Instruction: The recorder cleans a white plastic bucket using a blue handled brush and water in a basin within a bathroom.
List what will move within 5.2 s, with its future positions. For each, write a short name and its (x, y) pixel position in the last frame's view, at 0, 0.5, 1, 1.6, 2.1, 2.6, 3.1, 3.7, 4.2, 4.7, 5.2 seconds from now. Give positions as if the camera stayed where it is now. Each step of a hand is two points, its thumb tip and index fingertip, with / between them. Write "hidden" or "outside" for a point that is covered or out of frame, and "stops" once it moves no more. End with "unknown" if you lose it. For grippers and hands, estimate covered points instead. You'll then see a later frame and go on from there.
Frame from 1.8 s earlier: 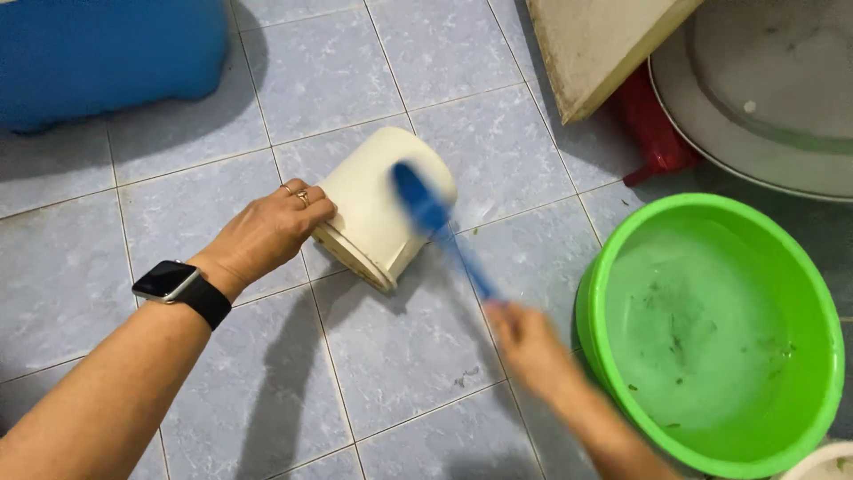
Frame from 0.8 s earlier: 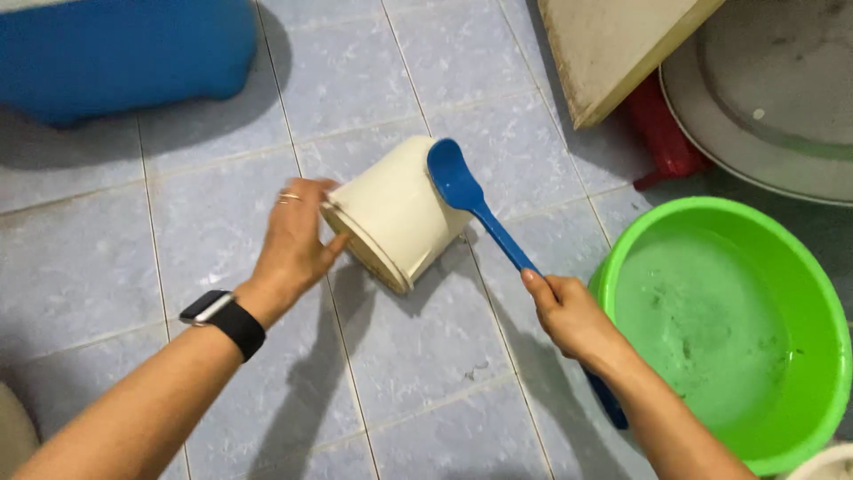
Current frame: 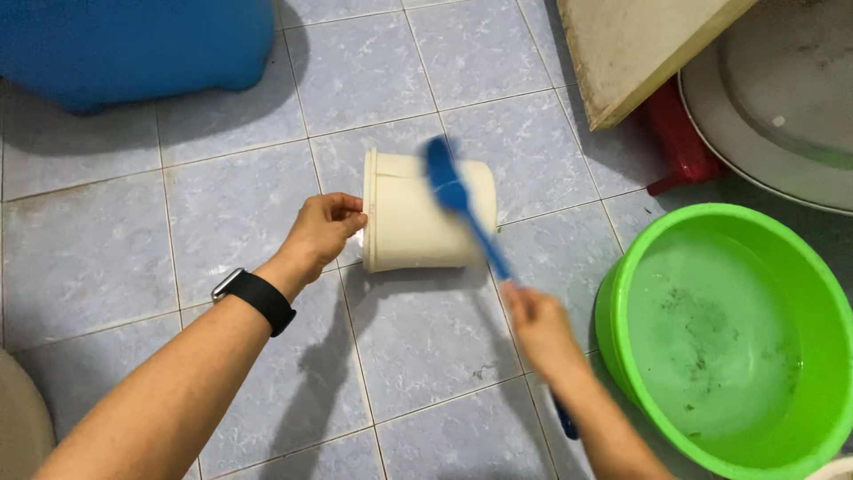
white plastic bucket: (426, 211) (429, 207) (436, 209) (436, 226) (445, 218) (443, 220) (454, 221) (448, 231) (446, 228) (443, 238) (445, 245)
blue long-handled brush: (488, 248) (434, 296) (544, 252) (527, 252) (455, 304) (546, 255) (466, 284) (510, 266) (451, 279) (544, 258) (449, 276)
left hand: (365, 216)/(366, 210) (371, 213)/(372, 212) (393, 235)/(388, 231) (399, 271)/(391, 266) (403, 276)/(397, 271) (407, 287)/(404, 285) (409, 297)/(409, 293) (411, 239)/(407, 234) (401, 275)/(391, 264) (399, 304)/(394, 294) (396, 324)/(392, 312)
right hand: (508, 284)/(514, 322) (470, 344)/(474, 363) (533, 287)/(527, 317) (528, 289)/(536, 325) (489, 339)/(501, 370) (545, 290)/(552, 328) (497, 318)/(508, 345) (514, 307)/(517, 339) (487, 314)/(492, 337) (534, 295)/(539, 324) (485, 322)/(499, 353)

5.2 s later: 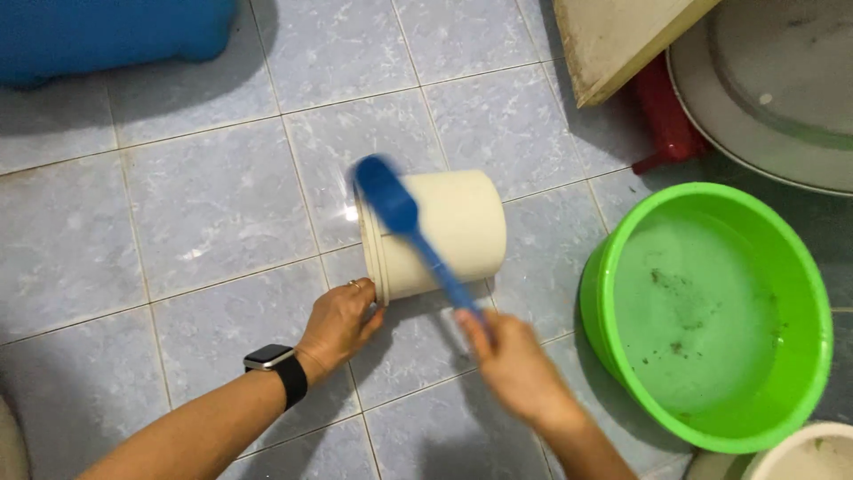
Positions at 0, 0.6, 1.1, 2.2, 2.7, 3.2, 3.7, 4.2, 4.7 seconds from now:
white plastic bucket: (432, 233) (430, 233) (423, 223) (382, 201) (378, 185) (377, 178) (378, 173) (377, 169) (374, 165)
blue long-handled brush: (436, 265) (447, 269) (512, 236) (497, 273) (487, 271) (462, 292) (463, 326) (459, 324) (463, 294)
left hand: (382, 316)/(378, 303) (378, 253)/(371, 238) (367, 274)/(358, 257) (329, 186)/(320, 186) (336, 152)/(329, 151) (338, 138)/(329, 142) (336, 136)/(327, 142) (334, 134)/(324, 138) (328, 134)/(319, 137)
right hand: (474, 312)/(488, 342) (486, 313)/(498, 346) (510, 282)/(515, 312) (508, 305)/(502, 341) (495, 294)/(487, 331) (467, 334)/(459, 370) (466, 359)/(462, 392) (461, 369)/(454, 400) (467, 323)/(462, 358)

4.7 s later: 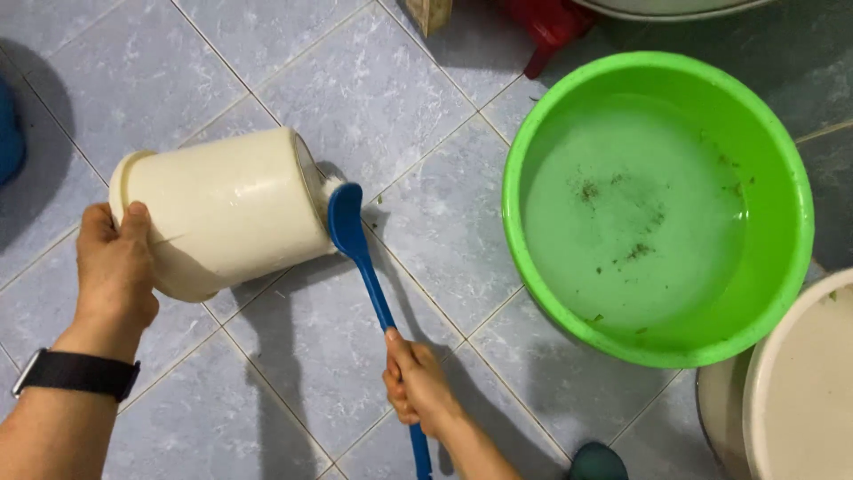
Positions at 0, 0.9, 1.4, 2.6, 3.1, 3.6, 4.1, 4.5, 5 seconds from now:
white plastic bucket: (223, 211) (227, 225) (221, 223) (251, 255) (265, 234) (272, 253) (258, 257) (253, 252) (257, 248)
blue long-handled brush: (380, 304) (402, 318) (408, 314) (398, 306) (440, 231) (274, 291) (330, 298) (312, 361) (320, 365)
left hand: (137, 208)/(137, 213) (142, 221)/(144, 228) (139, 223)/(141, 228) (131, 258)/(148, 269) (187, 282)/(219, 280) (288, 330)/(197, 266) (296, 334)/(177, 270) (293, 329)/(173, 268) (296, 323)/(179, 267)
right hand: (395, 333)/(403, 372) (414, 320)/(431, 356) (424, 333)/(441, 365) (407, 380)/(423, 349) (474, 281)/(474, 276) (337, 308)/(382, 317) (379, 318)/(435, 330) (371, 374)/(433, 387) (397, 377)/(449, 372)

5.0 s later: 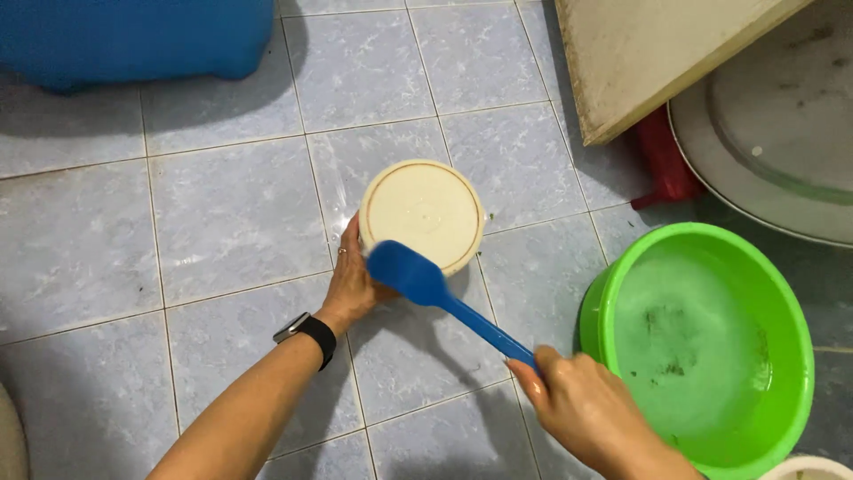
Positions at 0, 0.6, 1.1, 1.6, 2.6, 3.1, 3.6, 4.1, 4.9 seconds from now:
white plastic bucket: (420, 224) (417, 222) (424, 219) (425, 206) (427, 206) (384, 163) (451, 225) (520, 252) (521, 243)
blue long-handled brush: (482, 328) (565, 319) (494, 210) (473, 227) (551, 249) (540, 337) (517, 381) stops
left hand: (412, 293)/(360, 208) (417, 292)/(361, 208) (425, 281)/(366, 207) (417, 269)/(364, 204) (366, 239)/(375, 249) (336, 171)/(327, 178) (393, 200)/(391, 211) (470, 221)/(467, 235) (471, 211)/(469, 224)
right hand: (523, 364)/(553, 380) (569, 355)/(595, 379) (497, 245)/(513, 270) (487, 251)/(512, 274) (556, 282)/(577, 321) (532, 384)/(532, 400) (666, 355)/(644, 362) (682, 284)/(640, 277) (713, 312)/(686, 312)

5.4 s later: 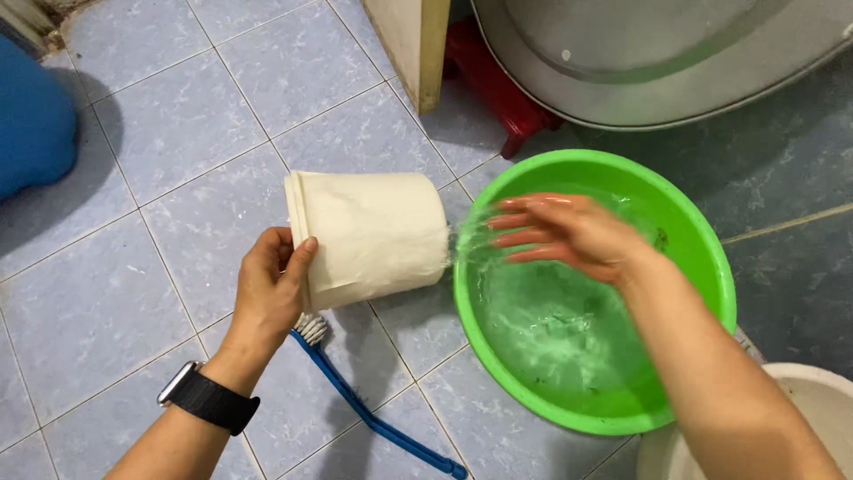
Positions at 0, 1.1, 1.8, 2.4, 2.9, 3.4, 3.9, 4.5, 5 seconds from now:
white plastic bucket: (368, 237) (339, 267) (300, 261) (316, 280) (318, 290) (325, 283) (189, 232) outside (10, 146)
blue long-handled brush: (361, 409) (361, 409) (361, 409) (361, 409) (361, 409) (361, 409) (354, 343) (374, 293) (370, 295)
left hand: (312, 241)/(311, 242) (290, 348)/(292, 335) (303, 299)/(308, 258) (285, 249)/(269, 237) (285, 245)/(278, 232) (289, 250)/(281, 240) (148, 235)/(135, 241) (102, 245)/(97, 228) (105, 246)/(105, 235)
right hand: (544, 201)/(514, 208) (552, 208)/(526, 218) (592, 315)/(574, 329) (588, 304)/(567, 312) (556, 280)/(533, 290) (408, 320)/(404, 327) (415, 396)/(419, 388) (420, 345)/(416, 354) (415, 347)/(413, 356)

